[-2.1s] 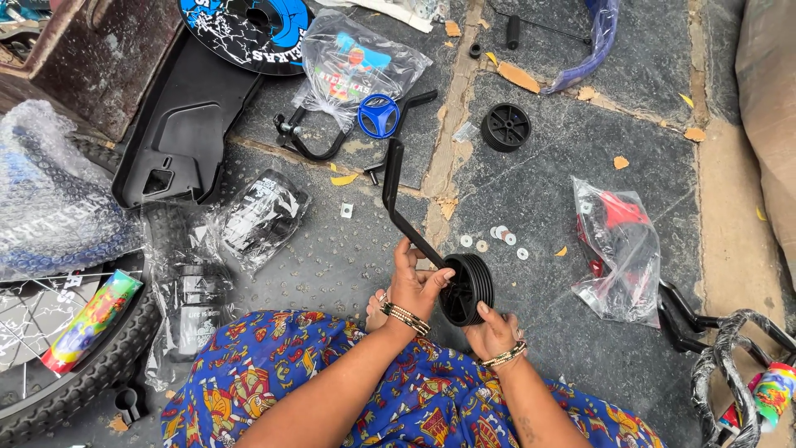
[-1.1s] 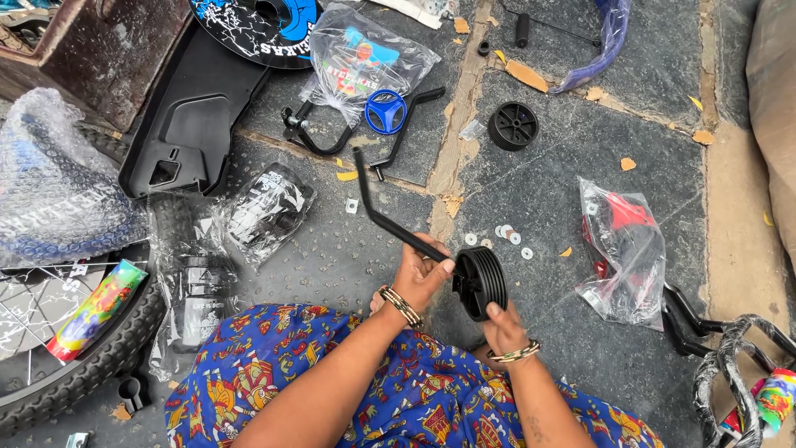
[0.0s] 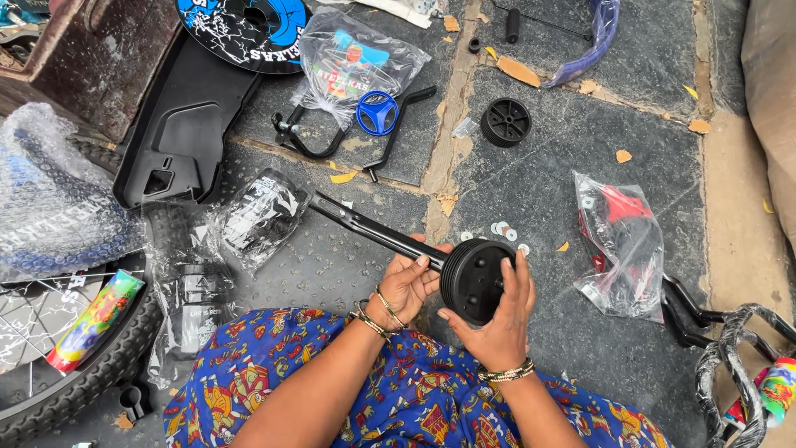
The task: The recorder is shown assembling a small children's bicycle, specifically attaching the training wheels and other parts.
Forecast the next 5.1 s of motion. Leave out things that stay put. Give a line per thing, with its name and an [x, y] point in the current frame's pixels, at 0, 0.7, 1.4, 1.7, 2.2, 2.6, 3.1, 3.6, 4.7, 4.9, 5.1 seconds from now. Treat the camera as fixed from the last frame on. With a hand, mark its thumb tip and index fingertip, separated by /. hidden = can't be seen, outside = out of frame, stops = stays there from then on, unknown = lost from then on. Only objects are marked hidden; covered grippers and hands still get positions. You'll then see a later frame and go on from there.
black plastic training wheel: [479, 281] [480, 283] [469, 293] [467, 294] [467, 294] [495, 282] [468, 286] stops
black metal training wheel bracket: [379, 234] [405, 221] [426, 218] [423, 215] [423, 215] [400, 213] [354, 219] [326, 222] [371, 240] [379, 232] [381, 233]
wrapped handlebar with colorful pad: [741, 366] [741, 366] [741, 366] [741, 366] [741, 366] [741, 366] [741, 366] [721, 365] [725, 186] [572, 76] [509, 34]
left hand: [423, 257]/[424, 239] [451, 271]/[437, 246] [450, 271]/[441, 251] [446, 270]/[437, 245] [444, 270]/[435, 245] [421, 251]/[408, 227] [386, 248]/[367, 226] [366, 245]/[344, 225] [403, 267]/[385, 244] [406, 259]/[391, 244] [409, 260]/[392, 243]
right hand: [441, 313]/[508, 260] [514, 284]/[484, 269] [510, 281]/[467, 274] [509, 280]/[464, 275] [507, 280]/[463, 277] [478, 290]/[508, 268] [509, 317]/[542, 287] [684, 414]/[681, 431] [713, 272]/[700, 268] [579, 150]/[575, 149] [514, 102]/[512, 106]

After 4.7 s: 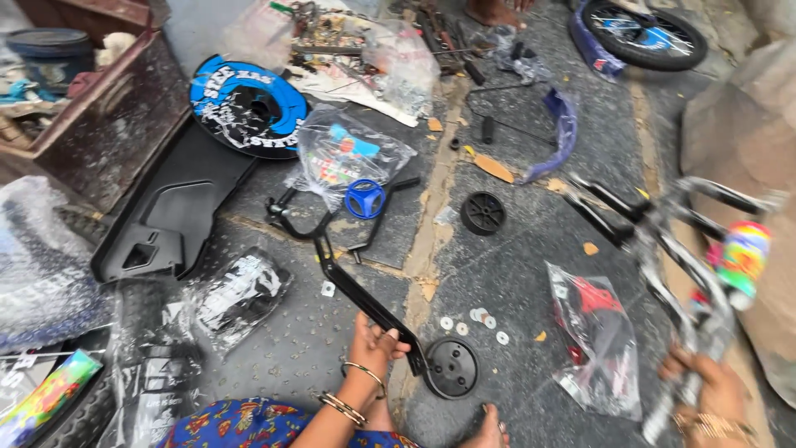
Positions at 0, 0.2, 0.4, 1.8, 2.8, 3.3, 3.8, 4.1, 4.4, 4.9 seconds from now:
black plastic training wheel: [449, 368] [449, 368] [449, 368] [491, 332] [572, 207] [547, 212] [536, 217] [539, 214] [552, 124] [532, 30]
black metal training wheel bracket: [364, 302] [372, 295] [374, 296] [374, 290] [387, 284] [385, 281] [383, 283] [369, 272] [378, 242] [375, 244]
wrapped handlebar with colorful pad: [690, 274] [555, 171] [502, 134] [467, 177] stops
left hand: [393, 332]/[377, 308] [397, 324]/[383, 308] [399, 325]/[384, 306] [398, 321]/[384, 299] [411, 315]/[404, 293] [412, 313]/[406, 292] [408, 308]/[400, 287] [397, 292]/[388, 273] [408, 262]/[398, 247] [406, 259]/[398, 247]
right hand: [689, 354]/[677, 349] [560, 230]/[557, 229] [502, 183]/[500, 186] [499, 325]/[502, 315] [588, 207]/[571, 194] [560, 212]/[549, 202] [551, 216]/[549, 216] [550, 208]/[550, 207] [545, 133]/[556, 124] [538, 63]/[552, 39]

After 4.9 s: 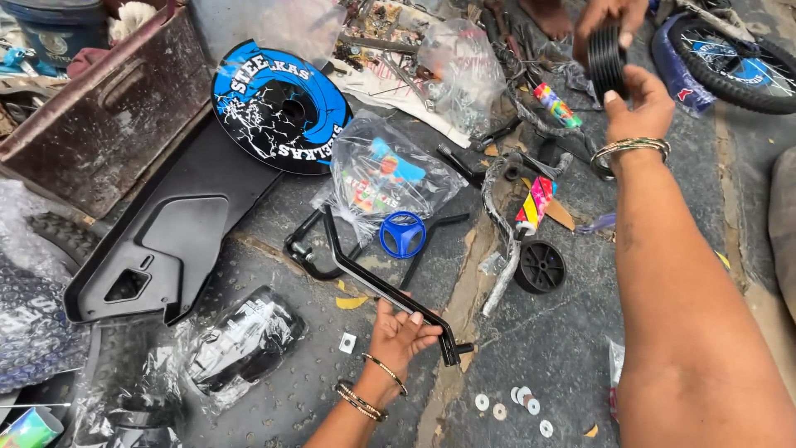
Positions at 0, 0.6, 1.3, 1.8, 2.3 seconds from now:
black plastic training wheel: [607, 65] outside hidden hidden hidden
black metal training wheel bracket: [386, 290] [462, 294] [581, 112] hidden hidden
left hand: [419, 314]/[412, 297] [438, 341]/[420, 294] [428, 340]/[428, 316] [427, 334]/[428, 311] [428, 332]/[428, 309]
right hand: [603, 101]/[624, 75] [500, 337]/[493, 323] [610, 140]/[590, 155] [503, 210]/[503, 204] [476, 286]/[476, 269]

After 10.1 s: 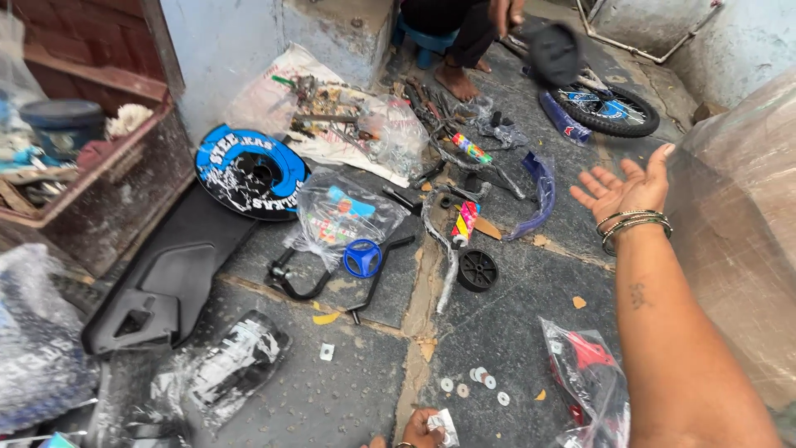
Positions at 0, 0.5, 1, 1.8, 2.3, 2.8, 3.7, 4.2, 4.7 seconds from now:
black plastic training wheel: [555, 55] [497, 139] [554, 234] outside outside outside [349, 380] [361, 384] [371, 401]
black metal training wheel bracket: hidden [482, 96] [521, 160] [507, 408] outside [413, 405] [245, 347] hidden hidden
small clear hardware packet: [443, 428] hidden hidden hidden [451, 400] stops
right hand: [666, 146]/[619, 160] [515, 133]/[504, 129] [572, 234]/[561, 217] outside outside outside outside/[471, 416] outside outside

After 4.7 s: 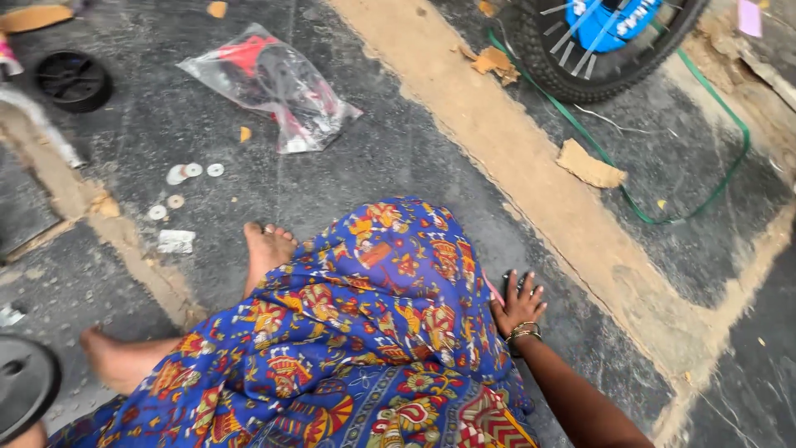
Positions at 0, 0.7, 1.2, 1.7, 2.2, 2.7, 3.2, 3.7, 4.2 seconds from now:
black plastic training wheel: [17, 383] [122, 324] [174, 302] [151, 315] [191, 312] [184, 306] [212, 298] [139, 339] [139, 339]
black metal training wheel bracket: hidden outside [12, 329] outside [56, 331] [50, 325] [86, 313] [14, 353] [14, 353]
small clear hardware packet: [175, 241] [175, 241] [175, 241] [175, 241] [175, 241] [213, 227] [215, 261] [207, 332] [191, 354]
bunch of silver washers: [183, 173] [183, 173] [183, 173] [206, 208] [196, 212] [208, 206] stops
left hand: outside [88, 330]/[94, 306] [150, 299]/[157, 283] [161, 294]/[155, 269] [185, 287]/[176, 291] [182, 283]/[176, 290] [210, 275]/[160, 300] [236, 306]/[249, 297] [250, 314]/[260, 305]
right hand: [495, 299]/[518, 271] [465, 151]/[466, 130] [246, 222]/[231, 189] [247, 200]/[231, 197] [223, 213]/[214, 201] [240, 227]/[244, 224] [270, 251]/[260, 233] [272, 303]/[260, 278] [245, 326]/[230, 314]

